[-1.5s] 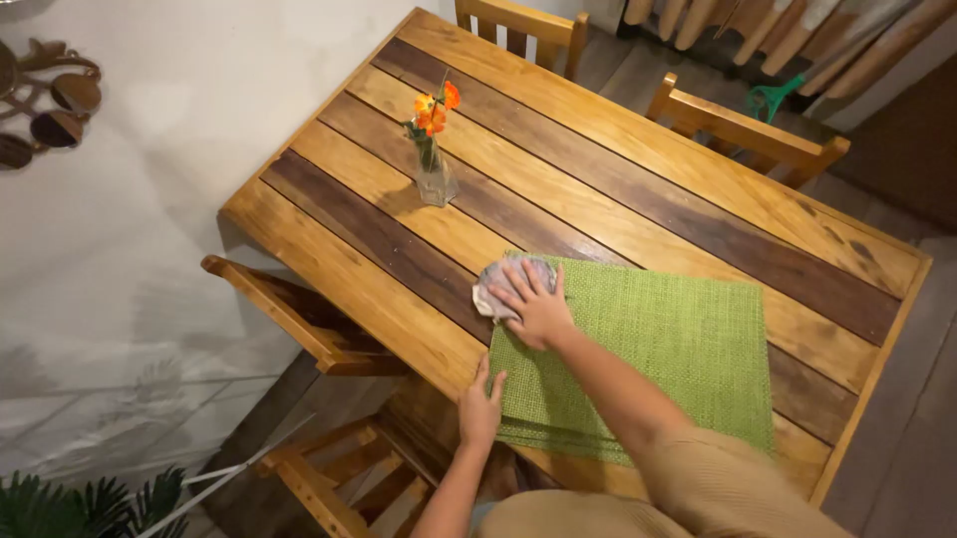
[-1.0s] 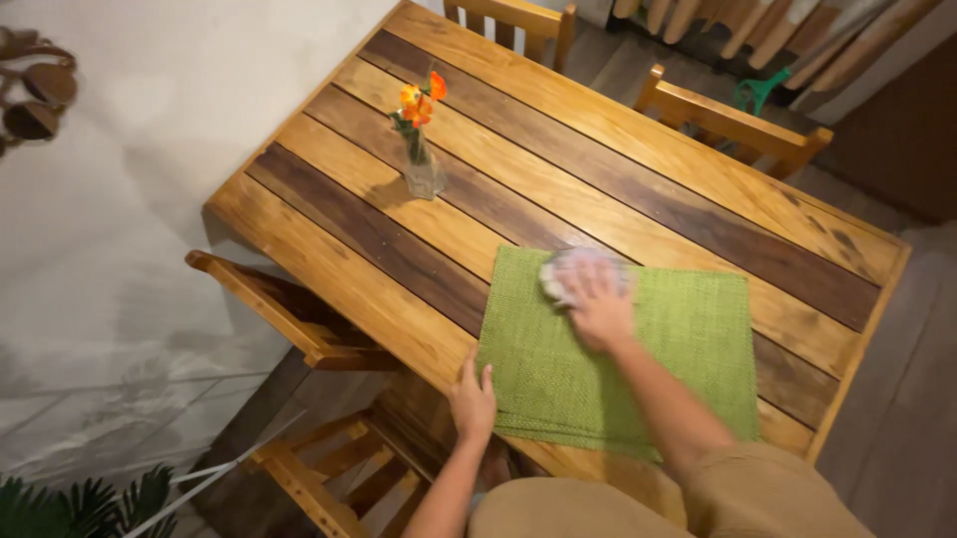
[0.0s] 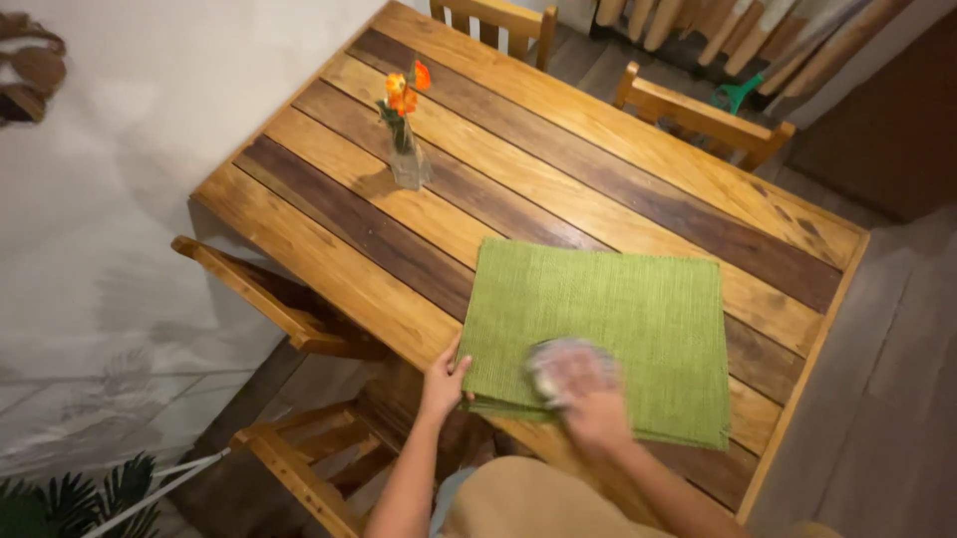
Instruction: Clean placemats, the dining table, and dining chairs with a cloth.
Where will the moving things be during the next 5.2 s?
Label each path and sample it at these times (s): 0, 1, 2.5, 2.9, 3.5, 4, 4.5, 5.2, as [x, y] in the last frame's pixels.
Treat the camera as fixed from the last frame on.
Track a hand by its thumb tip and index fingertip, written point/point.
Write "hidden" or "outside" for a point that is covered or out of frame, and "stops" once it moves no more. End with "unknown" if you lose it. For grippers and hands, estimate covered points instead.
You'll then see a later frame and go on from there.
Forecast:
grey cleaning cloth: [571, 372] [633, 297] [567, 402] [647, 401] [789, 400] [535, 375] [692, 308] [506, 300]
green woven placemat: [598, 336] [598, 336] [618, 330] [666, 420] [588, 356] [606, 353] [601, 341] [601, 341]
left hand: [469, 358]/[460, 331] [479, 365]/[462, 334] [513, 301]/[502, 274] [513, 364]/[534, 364] [462, 337]/[451, 318] [488, 350]/[472, 313] [493, 351]/[474, 308] [497, 354]/[473, 312]
right hand: [556, 403]/[548, 373] [611, 319]/[615, 285] [596, 431]/[587, 423] [638, 366]/[605, 356] [810, 413]/[797, 379] [521, 399]/[509, 356] [655, 313]/[677, 287] [486, 327]/[476, 296]

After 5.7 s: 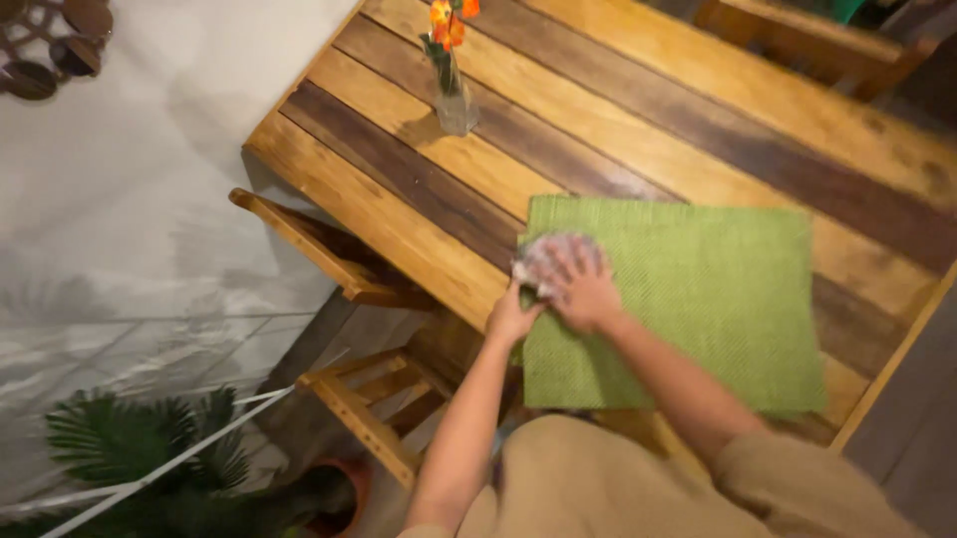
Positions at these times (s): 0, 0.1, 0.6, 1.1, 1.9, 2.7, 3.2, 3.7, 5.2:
grey cleaning cloth: [559, 266] [586, 244] [676, 344] [634, 327] [655, 299] [643, 292] [593, 351] [797, 383] [654, 269]
green woven placemat: [671, 306] [671, 306] [671, 306] [671, 306] [671, 306] [671, 306] [671, 306] [648, 288] [614, 306]
left hand: [546, 305]/[520, 268] [541, 300]/[510, 255] [536, 277]/[529, 259] [525, 289]/[521, 287] [506, 300]/[508, 294] [517, 307]/[515, 301] [514, 298]/[497, 290] [513, 264]/[507, 255] [497, 324]/[471, 281]
right hand: [540, 295]/[531, 256] [559, 275]/[562, 234] [644, 374]/[653, 337] [608, 349]/[619, 307] [646, 322]/[631, 291] [621, 314]/[619, 279] [577, 387]/[564, 344] [754, 404]/[776, 367] [631, 296]/[633, 255]

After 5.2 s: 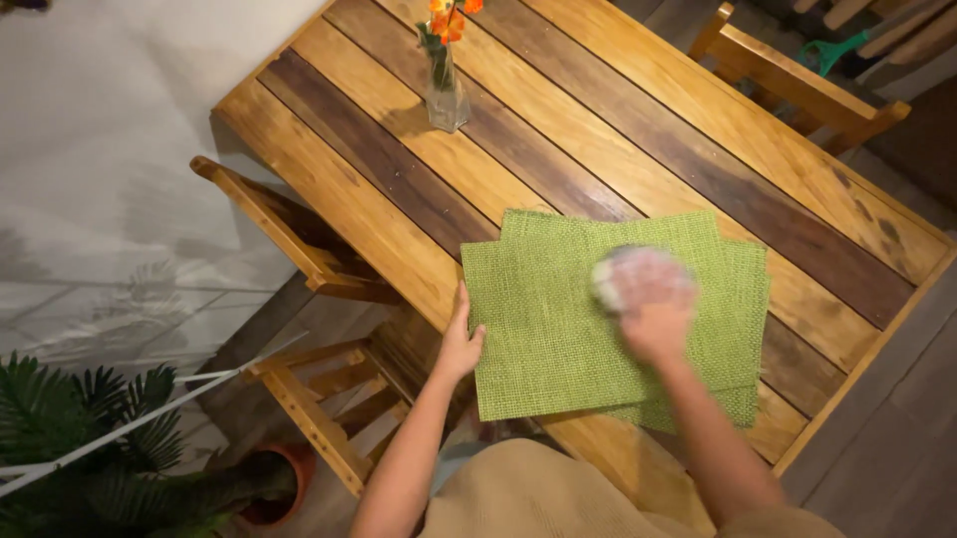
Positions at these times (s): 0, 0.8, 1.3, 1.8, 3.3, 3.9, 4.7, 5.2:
grey cleaning cloth: [643, 281] [526, 258] [578, 361] [620, 255] [646, 339] [804, 362] [539, 282] [512, 260]
green woven placemat: [601, 317] [601, 317] [601, 317] [601, 317] [671, 256] [611, 307] [626, 324] [626, 324]
left hand: [483, 325]/[459, 279] [484, 324]/[459, 279] [500, 328]/[493, 290] [505, 328]/[495, 291] [536, 264]/[564, 251] [477, 315]/[481, 293] [504, 336]/[481, 286] [506, 332]/[486, 293]
right hand: [618, 306]/[624, 266] [508, 293]/[496, 253] [568, 404]/[546, 356] [592, 281]/[596, 241] [701, 341]/[717, 320] [834, 385]/[818, 352] [515, 315]/[506, 275] [486, 285]/[479, 252]

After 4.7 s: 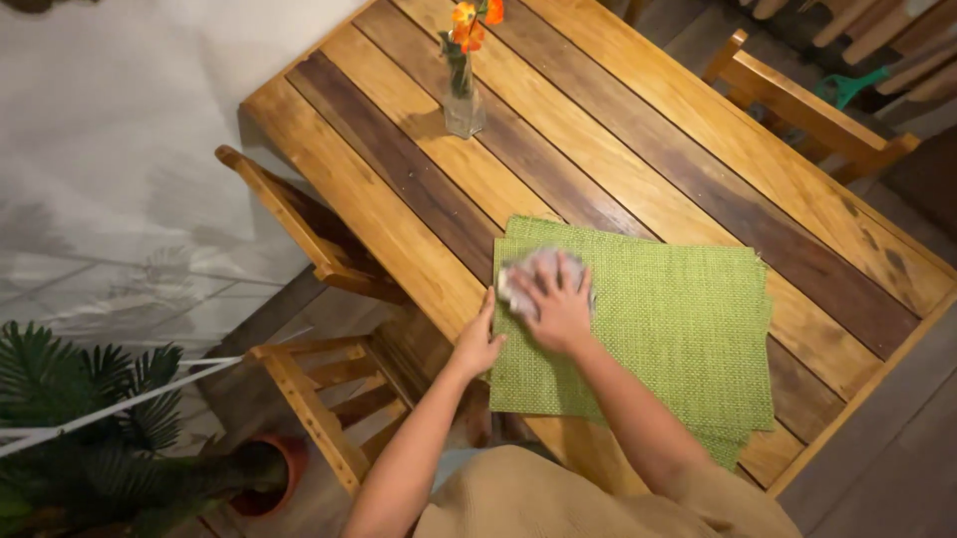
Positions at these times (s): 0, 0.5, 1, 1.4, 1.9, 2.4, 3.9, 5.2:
grey cleaning cloth: [544, 282] [519, 260] [582, 264] [724, 279] [590, 366] [755, 376] [769, 371] [542, 296]
green woven placemat: [631, 333] [631, 333] [631, 333] [631, 333] [631, 333] [635, 206] [566, 115] [566, 115]
green woven placemat: [745, 325] [745, 325] [745, 325] [745, 325] [745, 325] [745, 325] [625, 337] [628, 355]
left hand: [507, 335]/[487, 283] [508, 331]/[491, 292] [499, 321]/[486, 287] [500, 312]/[493, 297] [505, 298]/[513, 294] [533, 156]/[532, 141] [516, 306]/[485, 287] [521, 342]/[500, 298]
right hand: [519, 314]/[512, 274] [492, 283]/[487, 250] [565, 286]/[563, 250] [691, 272]/[723, 251] [577, 383]/[571, 343] [715, 381]/[740, 354] [720, 360]/[756, 332] [514, 321]/[504, 286]

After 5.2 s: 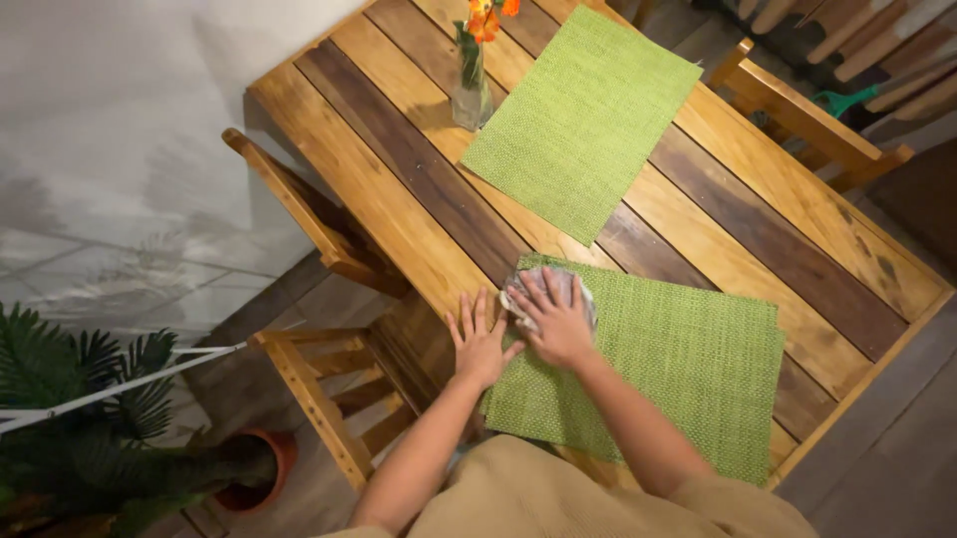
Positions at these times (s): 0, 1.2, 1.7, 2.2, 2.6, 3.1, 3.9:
grey cleaning cloth: [547, 300] [527, 368] [520, 364] [646, 302] [581, 393] [699, 376] [596, 392]
green woven placemat: [636, 374] [636, 374] [636, 374] [636, 374] [636, 374] [636, 374] [771, 334]
left hand: [523, 346]/[504, 301] [524, 293]/[520, 287] [516, 293]/[511, 289] [511, 294]/[506, 287] [517, 292]/[513, 281] [516, 292]/[512, 280] [691, 278]/[723, 279]
right hand: [519, 324]/[509, 288] [508, 395]/[495, 353] [498, 389]/[483, 349] [614, 308]/[620, 278] [556, 428]/[543, 381] [664, 368]/[692, 339] [634, 388]/[625, 375]

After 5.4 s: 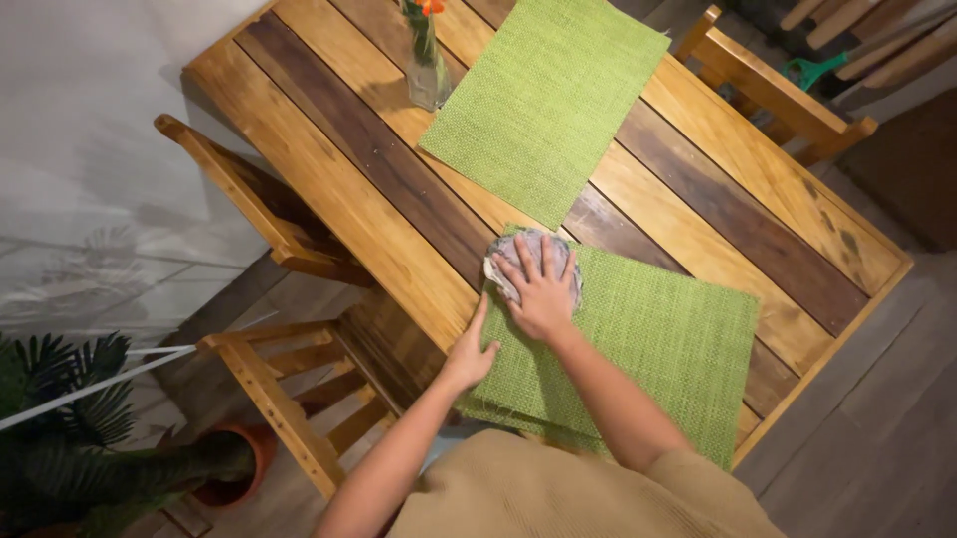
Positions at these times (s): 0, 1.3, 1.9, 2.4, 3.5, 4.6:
grey cleaning cloth: [532, 271] [606, 341] [559, 283] [630, 370] hidden [505, 290]
green woven placemat: [613, 356] [613, 356] [613, 356] [613, 356] [633, 336] [592, 322]
left hand: [498, 344]/[482, 291] [494, 317]/[485, 284] [494, 316]/[486, 284] [492, 315]/[486, 282] [468, 279]/[526, 296] [465, 311]/[457, 281]
right hand: [502, 297]/[494, 256] [593, 366]/[582, 331] [531, 306]/[533, 267] [608, 391]/[607, 355] [608, 351]/[601, 332] [481, 326]/[474, 280]

